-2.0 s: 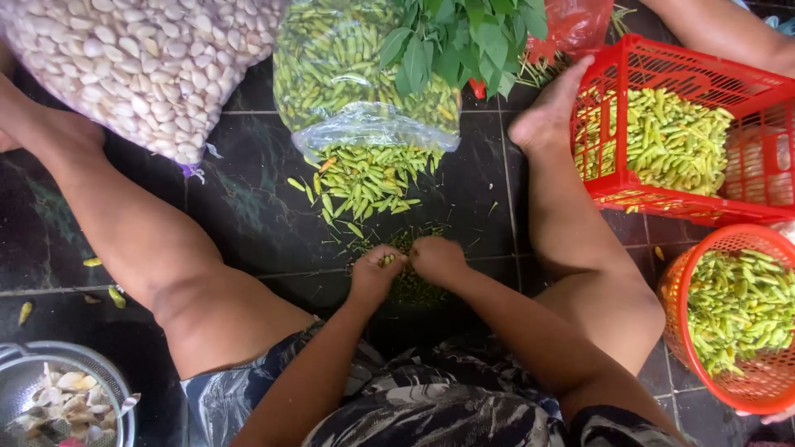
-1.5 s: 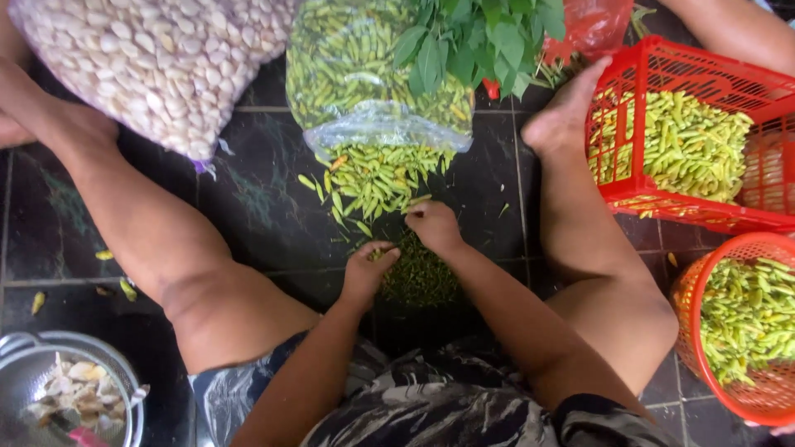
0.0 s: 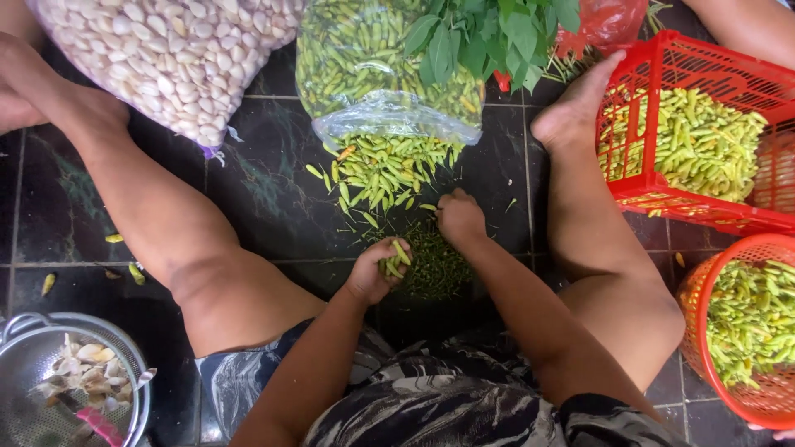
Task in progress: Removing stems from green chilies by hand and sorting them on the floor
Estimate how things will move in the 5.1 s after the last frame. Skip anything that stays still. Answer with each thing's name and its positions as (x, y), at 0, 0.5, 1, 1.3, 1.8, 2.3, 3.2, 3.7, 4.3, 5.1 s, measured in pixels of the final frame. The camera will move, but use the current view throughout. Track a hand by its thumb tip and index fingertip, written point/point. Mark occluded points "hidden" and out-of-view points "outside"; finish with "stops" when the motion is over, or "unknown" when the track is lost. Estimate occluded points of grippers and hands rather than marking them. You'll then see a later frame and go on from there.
first handful of green chilies: (395, 260) (392, 242) (385, 255) (393, 256) (380, 256) (396, 251) (374, 246) (378, 250) (398, 242) (468, 247)
left hand: (397, 248)/(408, 243) (403, 239)/(402, 242) (392, 237)/(393, 235) (398, 239)/(401, 240) (388, 239)/(388, 236) (413, 259)/(408, 252) (388, 233)/(385, 233) (390, 237)/(386, 236) (402, 222)/(396, 218) (501, 255)/(495, 229)
right hand: (437, 209)/(442, 205) (421, 239)/(431, 255) (414, 215)/(422, 218) (413, 247)/(410, 250) (408, 207)/(410, 208) (420, 231)/(423, 231) (410, 218)/(411, 220) (415, 212)/(419, 204) (425, 227)/(421, 219) (478, 218)/(466, 219)

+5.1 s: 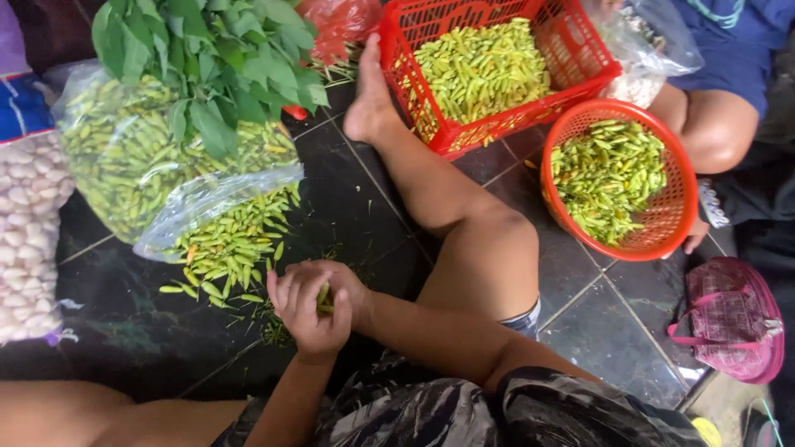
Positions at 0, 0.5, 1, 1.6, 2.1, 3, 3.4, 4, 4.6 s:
first handful of green chilies: (324, 296) (370, 229) hidden hidden hidden hidden hidden hidden hidden
second handful of green chilies: hidden hidden hidden hidden hidden hidden (275, 312) (252, 325) (272, 312)
left hand: (348, 291)/(332, 269) (347, 297)/(335, 281) (224, 331)/(212, 330) (307, 310)/(300, 309) (257, 319)/(259, 311) (273, 313)/(276, 307) (282, 302)/(282, 301) (260, 308)/(261, 308) (284, 306)/(274, 305)
right hand: (326, 260)/(317, 267) (361, 193)/(339, 183) (360, 48)/(331, 48) (327, 248)/(319, 247) (262, 294)/(263, 285) (286, 271)/(296, 263) (295, 302)/(311, 309) (274, 301)/(282, 304) (274, 284)/(278, 285)

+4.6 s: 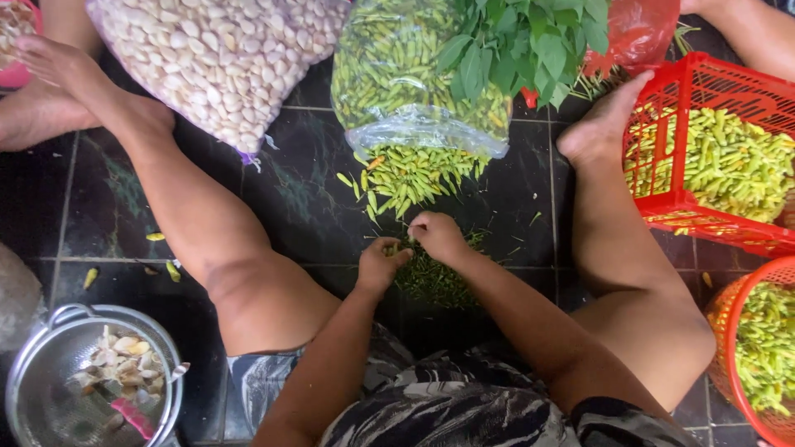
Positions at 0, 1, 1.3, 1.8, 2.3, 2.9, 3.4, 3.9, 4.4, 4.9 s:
second handful of green chilies: (395, 250) (417, 255) (424, 256) (400, 261) (434, 267) (410, 249) (402, 268) (423, 264) (415, 277) (437, 270)
left hand: (410, 251)/(398, 245) (417, 247)/(414, 246) (442, 259)/(436, 255) (405, 239)/(410, 240) (440, 272)/(436, 273) (423, 245)/(420, 248) (409, 246)/(411, 246) (428, 253)/(431, 258) (425, 259)/(427, 260) (446, 279)/(441, 269)
right hand: (413, 229)/(413, 231) (444, 213)/(445, 210) (437, 246)/(440, 245) (447, 255)/(448, 257) (445, 252)/(448, 253) (435, 239)/(446, 257) (439, 236)/(455, 233) (438, 258)/(441, 267) (447, 224)/(453, 221) (448, 255)/(448, 257)

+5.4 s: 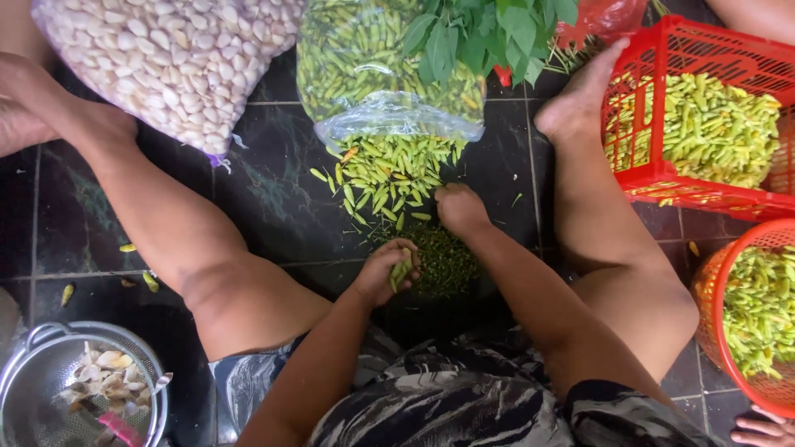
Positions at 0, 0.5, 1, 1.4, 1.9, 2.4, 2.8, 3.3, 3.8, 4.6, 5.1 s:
second handful of green chilies: (400, 271) (413, 254) (380, 253) (384, 259) (396, 252) (389, 249) (379, 241) (372, 242) (368, 236) (380, 253) (382, 252)
left hand: (407, 250)/(415, 247) (425, 256)/(424, 257) (375, 229)/(382, 228) (384, 232)/(384, 234) (411, 258)/(405, 254) (393, 232)/(389, 230) (382, 231)/(380, 227) (382, 229)/(376, 222) (372, 220)/(367, 215) (389, 238)/(385, 235) (386, 236)/(382, 237)
right hand: (436, 202)/(439, 199) (426, 242)/(426, 246) (415, 219)/(417, 215) (414, 210)/(416, 204) (408, 231)/(412, 238) (409, 225)/(407, 228) (409, 219)/(404, 218) (389, 233)/(389, 227) (402, 241)/(410, 234) (401, 226)/(398, 225) (409, 228)/(405, 230)

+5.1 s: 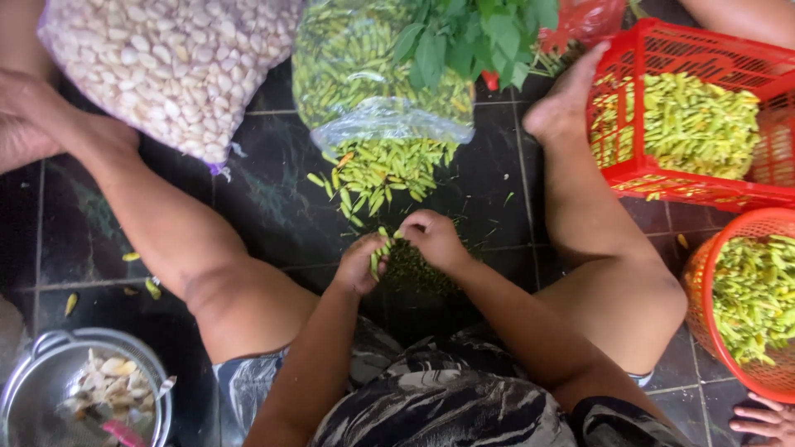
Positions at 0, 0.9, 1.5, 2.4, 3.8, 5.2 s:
second handful of green chilies: (380, 253) (414, 231) (514, 227) hidden hidden hidden
left hand: (384, 238)/(381, 239) (426, 228)/(420, 222) (567, 243)/(560, 183) (363, 198)/(348, 176) (386, 236)/(384, 235) (407, 246)/(409, 243)
right hand: (406, 229)/(403, 232) (442, 211)/(426, 214) (516, 203)/(493, 184) (604, 52)/(606, 40) (402, 242)/(402, 240) (409, 242)/(410, 238)

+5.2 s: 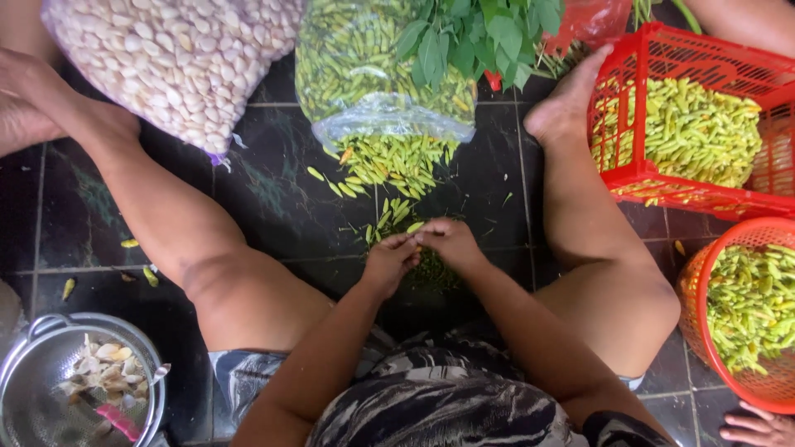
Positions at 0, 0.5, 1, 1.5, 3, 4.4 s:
third handful of green chilies: (407, 243) hidden hidden hidden (397, 250) (389, 242)
left hand: (413, 240)/(414, 237) (413, 239)/(415, 240) (426, 255)/(428, 250) (404, 232)/(404, 234) (412, 255)/(406, 249) (408, 246)/(400, 234)
right hand: (416, 235)/(417, 232) (420, 235)/(428, 241) (418, 239)/(420, 240) (420, 243)/(430, 244) (411, 236)/(411, 248) (418, 238)/(422, 243)

